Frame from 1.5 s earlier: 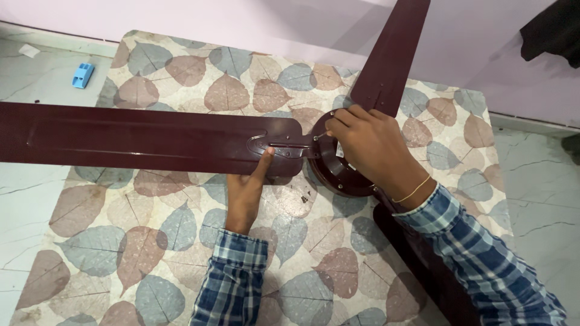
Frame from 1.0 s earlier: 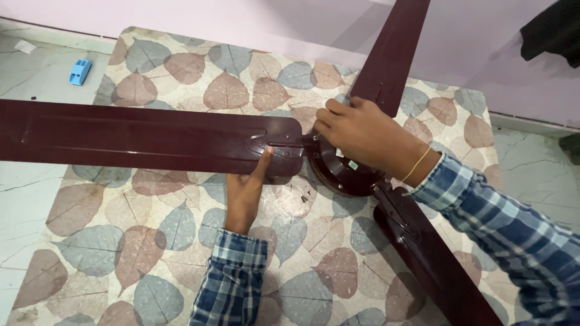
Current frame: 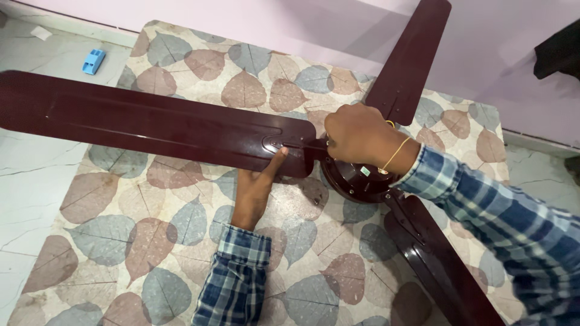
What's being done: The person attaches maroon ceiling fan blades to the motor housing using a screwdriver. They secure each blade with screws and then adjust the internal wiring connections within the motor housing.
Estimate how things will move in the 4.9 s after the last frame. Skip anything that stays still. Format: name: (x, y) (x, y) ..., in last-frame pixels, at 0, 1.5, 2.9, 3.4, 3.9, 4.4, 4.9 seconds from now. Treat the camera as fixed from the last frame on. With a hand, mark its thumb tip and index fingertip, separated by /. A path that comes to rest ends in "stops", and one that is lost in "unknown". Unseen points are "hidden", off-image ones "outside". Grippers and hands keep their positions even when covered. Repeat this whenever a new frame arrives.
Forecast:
small metal screw: (317, 201) (317, 201) (317, 201) (322, 195) (328, 188) (345, 156) (328, 158)
right hand: (335, 146)/(342, 139) (331, 147)/(335, 145) (322, 230)/(331, 223) (327, 215)/(320, 205) (328, 190)/(322, 186) (351, 159)/(346, 148) (339, 166)/(332, 154)

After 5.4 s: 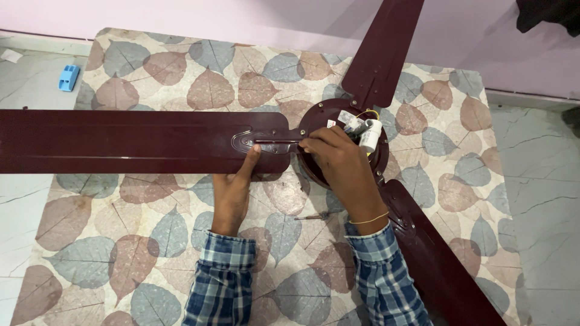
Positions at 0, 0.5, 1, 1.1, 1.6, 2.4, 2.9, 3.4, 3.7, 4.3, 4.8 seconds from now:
right hand: (312, 153)/(302, 142) (307, 151)/(302, 145) (304, 152)/(301, 144) (304, 152)/(302, 143) (301, 149)/(306, 148) (294, 146)/(307, 146) (287, 151)/(309, 145) (306, 151)/(310, 146) (310, 166)/(302, 139) (303, 154)/(303, 146) (296, 164)/(316, 171)

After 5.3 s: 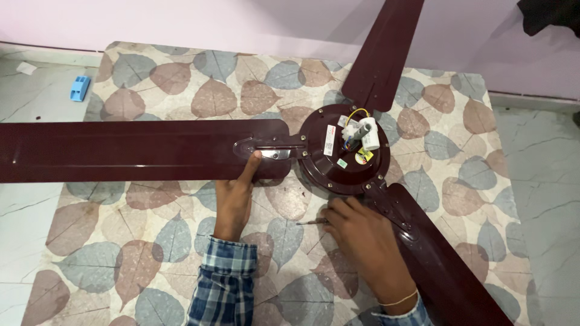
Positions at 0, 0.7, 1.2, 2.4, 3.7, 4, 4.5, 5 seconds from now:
small screwdriver: (315, 222) (316, 138) (312, 136) (308, 143) stops
right hand: (323, 227)/(325, 214) (315, 138)/(313, 125) (313, 139)/(311, 124) (300, 149)/(304, 139) (303, 142)/(307, 139) (304, 144)/(303, 138) (307, 144)/(305, 138) (308, 144)/(304, 133)

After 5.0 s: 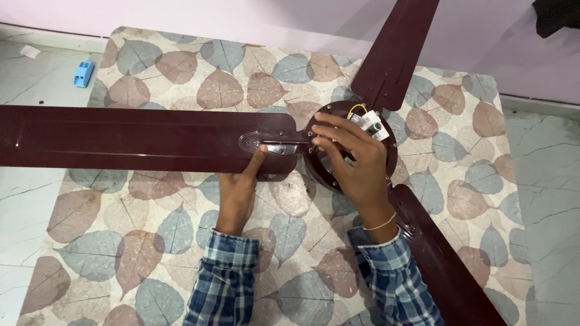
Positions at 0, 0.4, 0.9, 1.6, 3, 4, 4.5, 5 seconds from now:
right hand: (318, 140)/(315, 128) (311, 146)/(312, 134) (306, 144)/(313, 130) (313, 144)/(306, 132) (316, 138)/(312, 132) (317, 141)/(309, 132) (312, 144)/(311, 138) (307, 142)/(313, 137)

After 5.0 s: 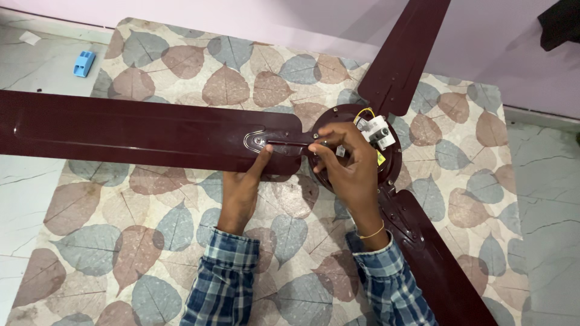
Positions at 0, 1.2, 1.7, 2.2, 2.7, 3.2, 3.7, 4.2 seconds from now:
right hand: (312, 145)/(319, 140) (326, 141)/(310, 132) (329, 151)/(312, 138) (324, 144)/(319, 123) (329, 146)/(318, 138) (323, 143)/(319, 128) (312, 144)/(304, 133) (318, 144)/(312, 135)

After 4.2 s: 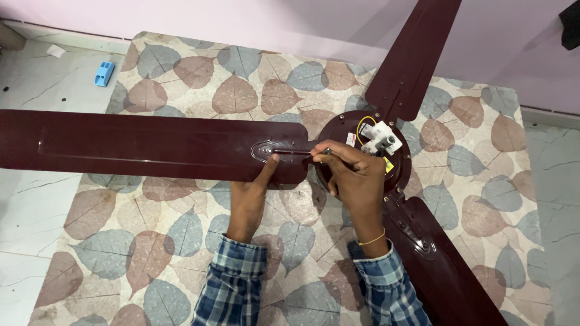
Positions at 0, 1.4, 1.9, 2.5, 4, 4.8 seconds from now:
maroon three-blade ceiling fan: (362, 157) (362, 158) (363, 158) (363, 157) (375, 150) (376, 153)
small screwdriver: (325, 153) (331, 157) (331, 156) (333, 153) (376, 149) (392, 167)
left hand: (275, 159)/(270, 147) (275, 160)/(270, 149) (275, 160)/(268, 149) (276, 159)/(269, 146) (342, 169)/(354, 176) (374, 132)/(375, 117)
right hand: (326, 153)/(320, 144) (330, 155)/(320, 148) (331, 156)/(324, 144) (333, 154)/(329, 142) (378, 149)/(380, 146) (386, 167)/(397, 170)

